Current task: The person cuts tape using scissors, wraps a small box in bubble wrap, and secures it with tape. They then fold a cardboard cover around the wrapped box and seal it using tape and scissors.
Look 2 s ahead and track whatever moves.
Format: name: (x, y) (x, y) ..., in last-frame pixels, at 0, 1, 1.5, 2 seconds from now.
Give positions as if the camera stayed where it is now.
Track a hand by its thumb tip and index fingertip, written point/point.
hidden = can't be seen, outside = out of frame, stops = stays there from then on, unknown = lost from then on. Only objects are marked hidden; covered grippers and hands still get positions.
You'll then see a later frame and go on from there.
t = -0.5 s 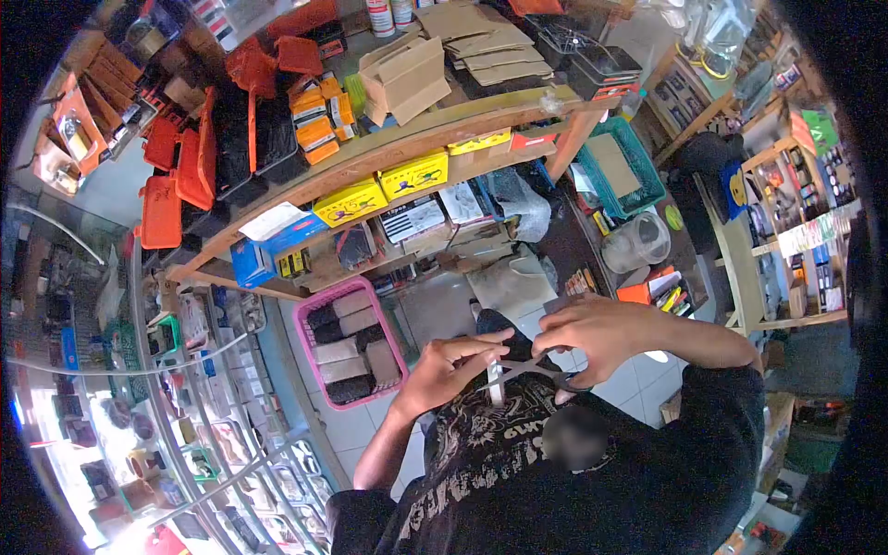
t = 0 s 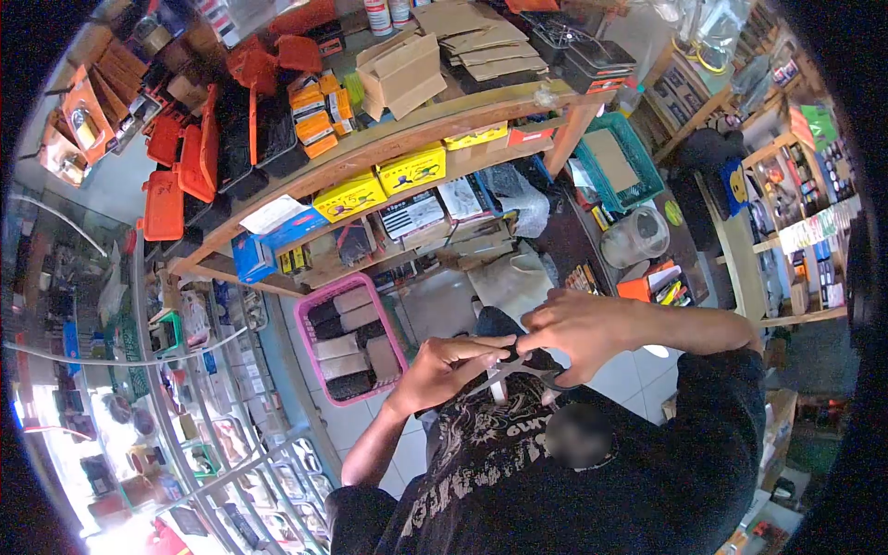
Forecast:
metal scissors with dark handles: (518, 366) (529, 381) (518, 374) (503, 369)
roll of clear tape: (497, 384) (511, 396) (502, 392) (491, 384)
left hand: (493, 358)/(506, 352) (510, 361)/(517, 363) (499, 355)/(507, 362) (486, 348)/(494, 356)
right hand: (554, 396)/(529, 354) (565, 399)/(549, 374) (558, 394)/(540, 366) (542, 411)/(524, 354)

